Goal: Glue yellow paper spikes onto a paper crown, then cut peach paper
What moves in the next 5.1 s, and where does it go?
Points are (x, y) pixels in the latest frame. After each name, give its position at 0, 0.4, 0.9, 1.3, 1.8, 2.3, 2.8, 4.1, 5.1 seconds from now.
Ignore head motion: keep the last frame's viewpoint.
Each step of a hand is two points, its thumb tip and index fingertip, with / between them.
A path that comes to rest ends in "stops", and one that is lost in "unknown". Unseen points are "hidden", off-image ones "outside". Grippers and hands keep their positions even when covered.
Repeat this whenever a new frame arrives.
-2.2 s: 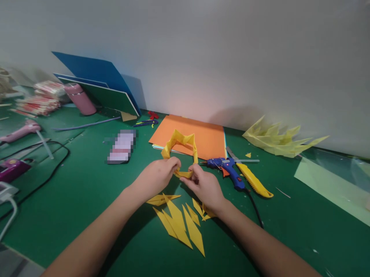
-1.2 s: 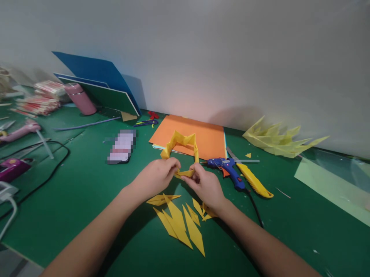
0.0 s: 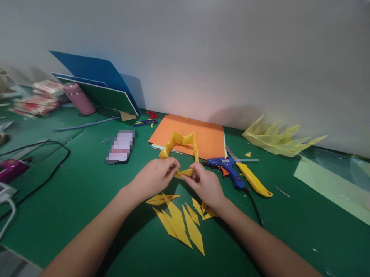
large yellow paper spike: (176, 215) (176, 215) (176, 215) (176, 215) (176, 215) (176, 215) (176, 215) (176, 215) (184, 200)
left hand: (173, 169)/(177, 173) (172, 169)/(177, 173) (172, 169)/(177, 173) (172, 168)/(176, 173) (171, 168)/(177, 172) (171, 173)/(179, 171) (169, 172)/(178, 168) (159, 173)/(174, 166) (184, 203)/(182, 202)
right hand: (183, 175)/(189, 175) (183, 175)/(190, 175) (183, 175)/(190, 175) (183, 174)/(190, 175) (183, 175)/(191, 175) (183, 175)/(191, 175) (182, 176)/(188, 176) (209, 161)/(213, 165) (231, 170)/(232, 169)

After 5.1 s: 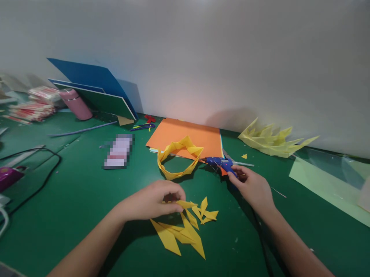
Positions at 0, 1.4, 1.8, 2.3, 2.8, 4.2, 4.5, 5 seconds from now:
blue hot glue gun: (224, 165) (212, 181) (214, 181) (213, 182) (213, 181) (224, 168) (220, 171) (222, 170)
large yellow paper spike: (183, 205) (172, 175) (172, 175) (170, 173) (168, 172) (163, 166) (157, 159) (159, 159)
left hand: (183, 208)/(181, 207) (176, 171)/(167, 178) (176, 172)/(168, 178) (175, 170)/(167, 175) (172, 167)/(165, 173) (166, 161)/(159, 168) (158, 154)/(153, 164) (159, 158)/(159, 160)
right hand: (228, 173)/(230, 171) (208, 190)/(207, 196) (207, 191)/(213, 200) (207, 192)/(216, 203) (206, 192)/(216, 204) (217, 180)/(220, 179) (220, 177)/(226, 184) (223, 175)/(228, 181)

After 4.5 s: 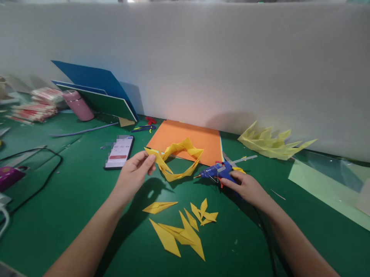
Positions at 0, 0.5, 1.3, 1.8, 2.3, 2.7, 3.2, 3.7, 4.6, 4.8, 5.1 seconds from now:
large yellow paper spike: (158, 160) (160, 159) (166, 164) (173, 174) (174, 175) (175, 174) (176, 175) (176, 174) (174, 173) (169, 170) (166, 170)
left hand: (159, 155)/(154, 165) (160, 158)/(160, 160) (165, 163)/(169, 168) (172, 170)/(177, 169) (172, 173)/(178, 173) (174, 173)/(174, 183) (174, 174)/(176, 181) (174, 181)/(178, 176) (170, 179)/(175, 178) (168, 175)/(171, 174) (166, 176)/(168, 170)
right hand: (220, 179)/(226, 185) (223, 176)/(228, 182) (179, 180)/(176, 183) (177, 182)/(178, 186) (176, 182)/(179, 187) (177, 181)/(180, 187) (177, 181)/(181, 187) (177, 181)/(181, 187) (178, 185)/(177, 178) (180, 183)/(177, 172) (187, 178)/(183, 169)

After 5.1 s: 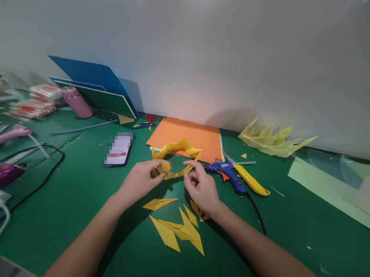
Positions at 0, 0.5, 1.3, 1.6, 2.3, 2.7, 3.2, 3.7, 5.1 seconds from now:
blue hot glue gun: (226, 170) (226, 170) (224, 170) (224, 168) (231, 174) (218, 183) stops
large yellow paper spike: (165, 167) (162, 165) (157, 163) stops
small yellow paper spike: hidden hidden (199, 215) (198, 211) (187, 186) (181, 184) (181, 186) (181, 186) (178, 180)
left hand: (165, 173)/(168, 168) (157, 169)/(163, 166) (199, 210)/(197, 215) (196, 208)/(196, 211) (182, 183)/(182, 183) (178, 176)/(178, 175) (179, 178)/(177, 180) (179, 177)/(177, 179) (177, 173)/(174, 175)
right hand: (186, 175)/(183, 166) (198, 171)/(193, 168) (228, 178)/(229, 169) (230, 177)/(230, 171) (227, 186)/(226, 187) (216, 192)/(217, 198) (213, 195)/(215, 201) (212, 195)/(218, 203) (213, 195)/(222, 204)

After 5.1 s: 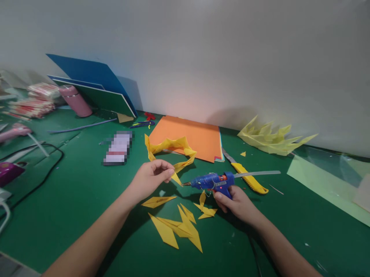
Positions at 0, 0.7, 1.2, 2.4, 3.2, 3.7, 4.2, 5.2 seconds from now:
blue hot glue gun: (216, 183) (217, 175) (223, 167) (219, 171) stops
large yellow paper spike: (151, 157) (151, 157) (151, 157) (151, 157) (156, 158) (155, 163) stops
small yellow paper spike: (176, 178) (178, 178) (176, 182) (181, 178) (181, 170) (176, 152) (171, 160) (169, 163)
left hand: (176, 171)/(172, 173) (176, 173)/(173, 172) (174, 175)/(175, 173) (174, 176)/(172, 179) (163, 168)/(160, 170) (167, 171)/(166, 174) (170, 173)/(168, 174) (168, 174)/(169, 172)
right hand: (211, 193)/(221, 202) (213, 186)/(215, 177) (222, 175)/(227, 177) (182, 170)/(184, 175) (180, 160)/(183, 164) (179, 143)/(182, 147) (174, 156)/(176, 160) (172, 159)/(174, 163)

